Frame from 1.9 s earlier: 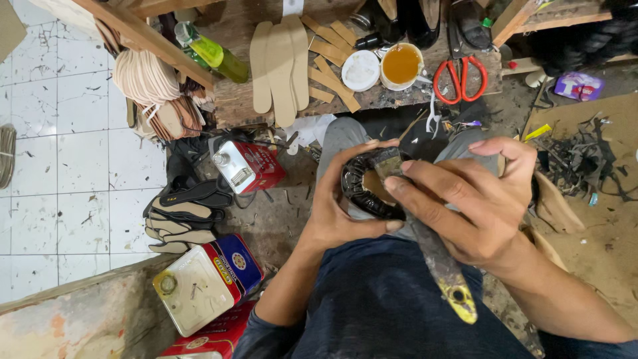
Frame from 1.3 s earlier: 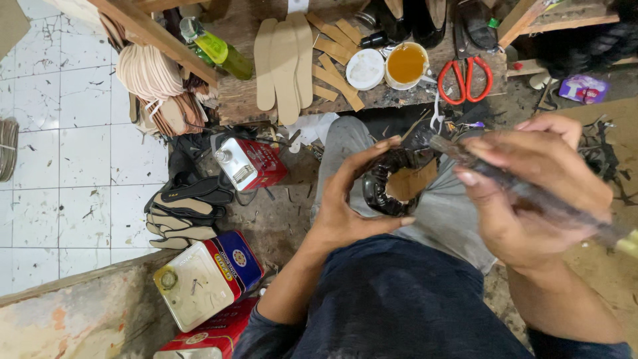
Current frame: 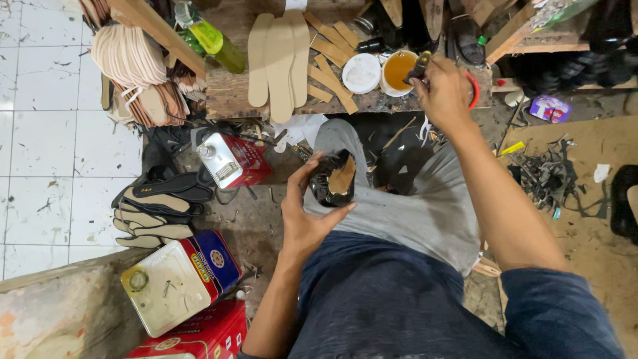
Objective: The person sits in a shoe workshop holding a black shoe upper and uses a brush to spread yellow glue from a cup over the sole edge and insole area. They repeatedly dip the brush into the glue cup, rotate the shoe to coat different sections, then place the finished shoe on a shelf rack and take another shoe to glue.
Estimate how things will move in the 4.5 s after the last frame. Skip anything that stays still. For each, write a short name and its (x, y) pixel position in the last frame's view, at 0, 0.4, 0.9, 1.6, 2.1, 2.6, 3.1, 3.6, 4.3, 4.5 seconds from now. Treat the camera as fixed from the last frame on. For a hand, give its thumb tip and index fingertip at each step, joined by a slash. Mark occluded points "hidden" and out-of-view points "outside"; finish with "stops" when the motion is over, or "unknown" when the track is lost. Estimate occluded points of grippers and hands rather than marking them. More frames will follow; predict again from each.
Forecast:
glossy black shoe on a last: (333, 178) (321, 187) (351, 142) (400, 121) (406, 131) (405, 135) (401, 151) (410, 165) stops
glue brush with yellow-tipped handle: (420, 68) (420, 61) (510, 78) (528, 264) (536, 250) (542, 249) (530, 259) (525, 250) (499, 258) (498, 257)
left hand: (354, 203)/(315, 159) (340, 207)/(304, 172) (376, 184)/(331, 155) (408, 187)/(385, 167) (412, 190)/(396, 170) (406, 190)/(406, 173) (410, 201)/(402, 163) (420, 210)/(398, 154) (415, 212)/(393, 142) (416, 214)/(393, 142)
right hand: (413, 83)/(420, 74) (412, 78)/(424, 74) (453, 99)/(459, 90) (448, 220)/(462, 207) (459, 222)/(470, 206) (467, 230)/(472, 210) (449, 221)/(463, 211) (447, 212)/(457, 202) (436, 205)/(435, 193) (441, 208)/(439, 193)

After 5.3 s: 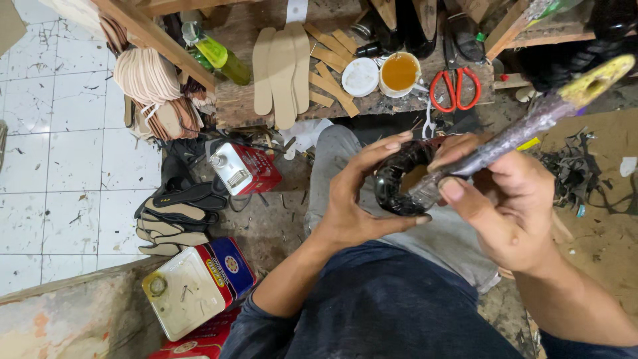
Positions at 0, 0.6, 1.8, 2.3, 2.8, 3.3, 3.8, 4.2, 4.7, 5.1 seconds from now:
glossy black shoe on a last: (407, 177) (405, 175) (401, 186) (381, 176) (366, 181) (324, 179) (337, 168) (381, 139) (392, 151) (396, 156)
glue brush with yellow-tipped handle: (520, 132) (516, 196) (514, 245) (558, 138) (527, 81) (425, 64) (432, 65) (502, 181) (510, 188) (510, 183)
left hand: (422, 223)/(396, 151) (420, 220)/(393, 151) (417, 231)/(396, 154) (344, 177)/(371, 125) (337, 192)/(364, 127) (341, 198)/(309, 156) (356, 194)/(315, 152) (405, 184)/(361, 132) (411, 190)/(372, 134) (412, 197)/(374, 135)
right hand: (444, 181)/(445, 162) (434, 197)/(444, 176) (426, 200)/(435, 186) (553, 154)/(555, 138) (486, 92)/(491, 83) (417, 80)/(430, 74) (420, 83)/(431, 77) (437, 171)/(447, 151) (434, 178)/(444, 160) (430, 175)/(440, 157)

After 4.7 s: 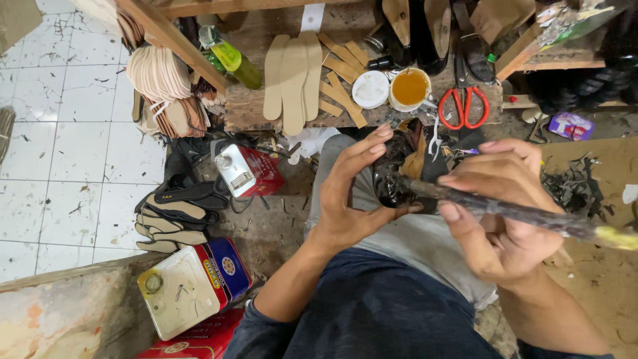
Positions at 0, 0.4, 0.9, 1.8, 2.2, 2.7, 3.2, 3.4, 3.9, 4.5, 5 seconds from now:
glossy black shoe on a last: (401, 167) (404, 172) (404, 183) (405, 198) (392, 207) (389, 209) (382, 212) (386, 210) (378, 210) (334, 218) (351, 215)
glue brush with yellow-tipped handle: (518, 212) (518, 208) (515, 200) (512, 217) (503, 239) (494, 249) (453, 265) (469, 228) (495, 193) (435, 82) (441, 82)
left hand: (417, 206)/(382, 148) (417, 213)/(384, 150) (415, 229)/(386, 150) (399, 219)/(383, 130) (366, 192)/(376, 131) (365, 190)/(379, 130) (348, 178)/(373, 127) (359, 181)/(376, 131) (344, 183)/(369, 131) (302, 193)/(344, 180) (310, 185)/(336, 170)
right hand: (442, 197)/(453, 180) (438, 194)/(449, 176) (441, 191)/(452, 175) (432, 185)/(441, 175) (426, 186)/(434, 174) (423, 212)/(423, 183) (408, 205)/(405, 193) (413, 178)/(420, 166) (403, 185)/(399, 168) (424, 97)/(436, 92) (430, 97)/(442, 92)

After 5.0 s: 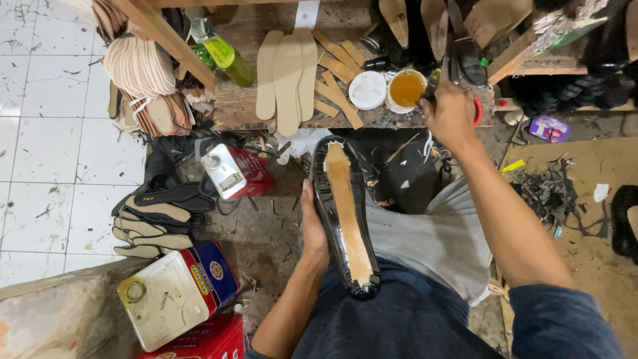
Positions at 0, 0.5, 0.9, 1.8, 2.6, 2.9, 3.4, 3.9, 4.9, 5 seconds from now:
glossy black shoe on a last: (345, 216) (383, 200) (383, 200) (380, 202) (377, 204) (376, 205) (370, 200) (360, 193) (348, 170) (349, 165)
glue brush with yellow-tipped handle: (432, 85) (486, 169) (513, 178) (465, 238) (452, 256) (448, 258) (427, 274) (462, 220) (436, 81) (460, 72)
left hand: (304, 186)/(330, 171) (351, 193)/(356, 140) (358, 197)/(360, 143) (347, 189)/(355, 141) (341, 170)/(358, 130) (340, 160)/(360, 131) (332, 155)/(354, 128) (319, 141)/(360, 139) (320, 196)/(333, 161) (325, 191)/(332, 154)
right hand: (421, 99)/(433, 95) (414, 159)/(426, 140) (425, 165)/(434, 146) (412, 211)/(413, 189) (407, 216)/(397, 202) (404, 220)/(391, 204) (393, 235)/(382, 222) (413, 213)/(401, 201) (422, 99)/(437, 95) (428, 90)/(431, 85)

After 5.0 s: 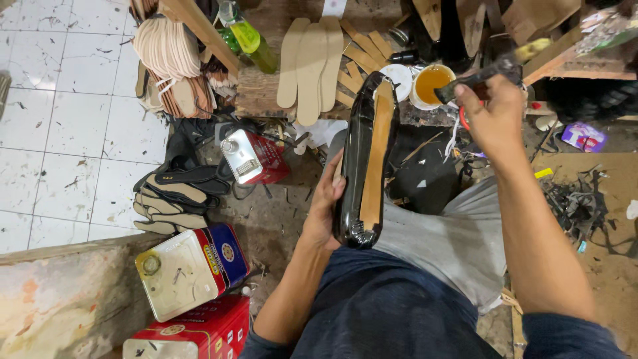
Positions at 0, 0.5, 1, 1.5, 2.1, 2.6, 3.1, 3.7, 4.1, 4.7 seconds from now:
glossy black shoe on a last: (367, 160) (393, 137) (395, 137) (396, 135) (392, 130) (391, 131) (398, 152) (478, 201) (431, 175) (324, 172)
glue brush with yellow-tipped handle: (492, 70) (475, 210) (493, 198) (488, 210) (483, 251) (463, 273) (627, 114) (508, 87) (522, 101) (443, 86)
left hand: (340, 184)/(350, 147) (361, 167)/(367, 122) (364, 171)/(368, 124) (365, 169)/(370, 122) (360, 159)/(364, 118) (357, 160)/(363, 120) (342, 178)/(381, 141) (416, 271)/(411, 164) (351, 198)/(353, 157) (321, 211)/(285, 169)
right hand: (457, 87)/(460, 82) (416, 187)/(425, 170) (422, 180)/(428, 161) (420, 192)/(424, 173) (420, 220)/(415, 211) (421, 235)/(407, 210) (590, 153)/(573, 110) (535, 125)/(506, 103) (525, 119)/(504, 100) (438, 96)/(445, 87)

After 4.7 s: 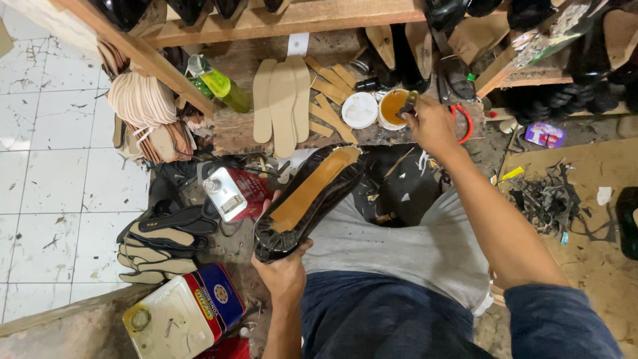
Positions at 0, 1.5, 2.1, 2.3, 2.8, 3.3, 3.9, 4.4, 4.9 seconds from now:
glossy black shoe on a last: (308, 199) (378, 173) (369, 170) (370, 170) (373, 174) (384, 189) (389, 205) (387, 216) (389, 219)
glue brush with yellow-tipped handle: (409, 105) (491, 180) (497, 212) (498, 212) (496, 215) (502, 249) (502, 243) (503, 234) (505, 248)
left hand: (310, 238)/(269, 202) (373, 214)/(361, 190) (368, 210)/(356, 183) (370, 210)/(357, 179) (372, 210)/(361, 180) (378, 218)/(370, 178) (383, 230)/(378, 178) (398, 252)/(386, 183) (395, 253)/(386, 189)
right hand: (406, 114)/(411, 105) (426, 189)/(421, 171) (418, 234)/(416, 212) (418, 227)/(416, 207) (420, 228)/(420, 211) (433, 242)/(418, 220) (439, 235)/(424, 217) (437, 217)/(431, 205) (439, 226)/(428, 213)

